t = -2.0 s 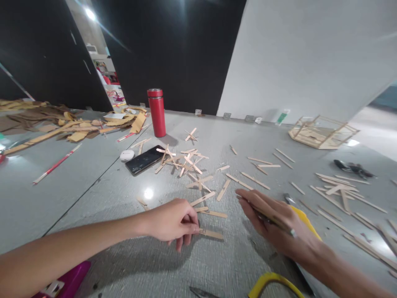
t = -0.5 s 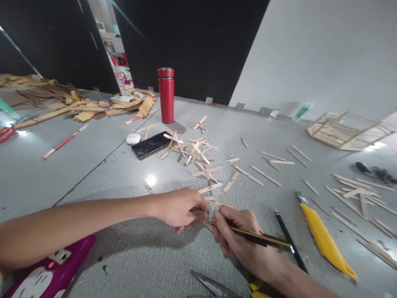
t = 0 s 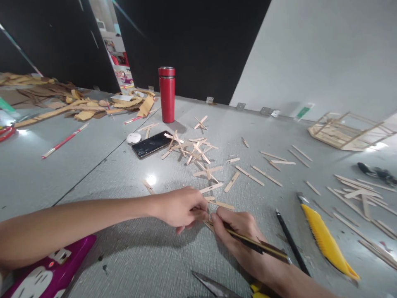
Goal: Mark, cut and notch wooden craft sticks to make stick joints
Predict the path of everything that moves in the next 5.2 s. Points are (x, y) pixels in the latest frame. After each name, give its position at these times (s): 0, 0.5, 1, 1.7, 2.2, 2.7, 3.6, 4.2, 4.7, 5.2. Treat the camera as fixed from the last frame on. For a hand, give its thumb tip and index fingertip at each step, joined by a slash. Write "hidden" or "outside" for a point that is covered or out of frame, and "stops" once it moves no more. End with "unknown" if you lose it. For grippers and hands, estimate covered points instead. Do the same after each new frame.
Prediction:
yellow and black pencil: (251, 243) (249, 241) (248, 230) (252, 233) (251, 234) (246, 258) (253, 234) (250, 238) (251, 229) (251, 231)
right hand: (210, 215)/(226, 235) (208, 218)/(225, 234) (212, 209)/(227, 231) (213, 210)/(224, 232) (212, 212)/(228, 232) (207, 226)/(215, 239) (213, 210)/(221, 234) (209, 213)/(225, 235) (214, 208)/(221, 234) (212, 209)/(219, 233)

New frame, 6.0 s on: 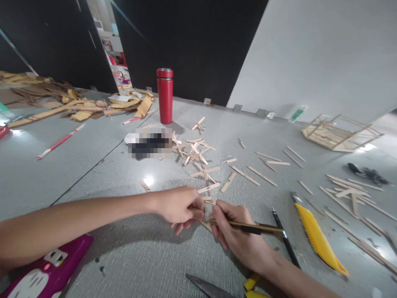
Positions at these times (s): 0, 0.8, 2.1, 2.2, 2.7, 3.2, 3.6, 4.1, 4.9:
yellow and black pencil: (247, 227) (246, 231) (243, 226) (246, 224) (245, 229) (245, 236) (246, 227) (244, 230) (245, 226)
right hand: (211, 207)/(218, 231) (208, 210)/(217, 231) (206, 209)/(216, 232) (210, 205)/(217, 230) (207, 207)/(215, 228) (203, 212)/(218, 231) (208, 208)/(218, 229) (205, 211)/(217, 230) (207, 207)/(217, 228)

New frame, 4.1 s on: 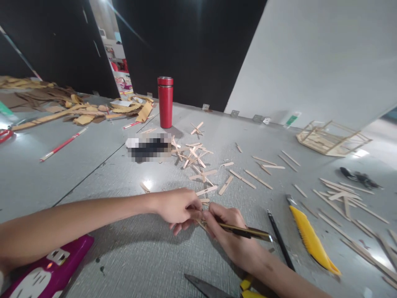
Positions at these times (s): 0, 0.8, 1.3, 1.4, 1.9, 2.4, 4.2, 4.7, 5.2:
yellow and black pencil: (239, 230) (240, 226) (239, 233) (238, 237) (234, 239) (275, 227) hidden hidden (328, 287)
wooden craft stick: (202, 225) (202, 225) (201, 223) (199, 222) (199, 222) (214, 216) (257, 263) (243, 268) (230, 244)
left hand: (203, 219)/(192, 224) (203, 220)/(191, 225) (200, 221)/(192, 223) (197, 220)/(192, 224) (194, 222)/(191, 225) (206, 204)/(196, 219) (235, 259)/(240, 263) (232, 271)/(230, 272) (228, 212)/(221, 239)
right hand: (202, 212)/(214, 230) (204, 208)/(214, 229) (200, 213)/(211, 231) (199, 214)/(211, 233) (198, 215)/(206, 239) (238, 190)/(221, 197) unknown

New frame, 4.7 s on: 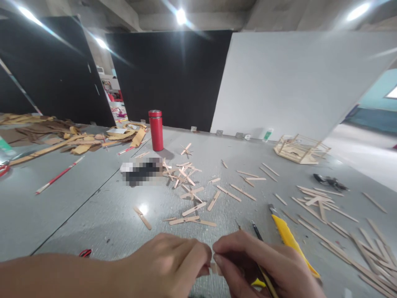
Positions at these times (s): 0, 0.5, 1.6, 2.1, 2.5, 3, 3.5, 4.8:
yellow and black pencil: hidden (267, 269) hidden (229, 246) (227, 252) (225, 255) stops
wooden craft stick: (214, 267) (204, 249) (218, 245) (195, 251) (191, 245) stops
left hand: (203, 270)/(206, 275) (201, 221)/(200, 247) (212, 246)/(215, 253) (192, 240)/(179, 247) (188, 239)/(176, 244) stops

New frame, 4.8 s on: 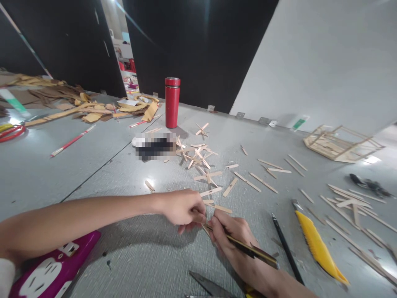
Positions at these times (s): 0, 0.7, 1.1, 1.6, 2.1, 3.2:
yellow and black pencil: (244, 247) (247, 239) (245, 239) (244, 241) (248, 239) (261, 235)
left hand: (203, 222)/(194, 228) (205, 224)/(194, 228) (204, 222)/(195, 227) (205, 222)/(194, 228) (204, 221)/(195, 227) (210, 216)/(199, 222)
right hand: (210, 219)/(220, 237) (212, 213)/(217, 237) (212, 214)/(218, 237) (212, 216)/(218, 238) (213, 212)/(217, 237) (225, 208)/(225, 230)

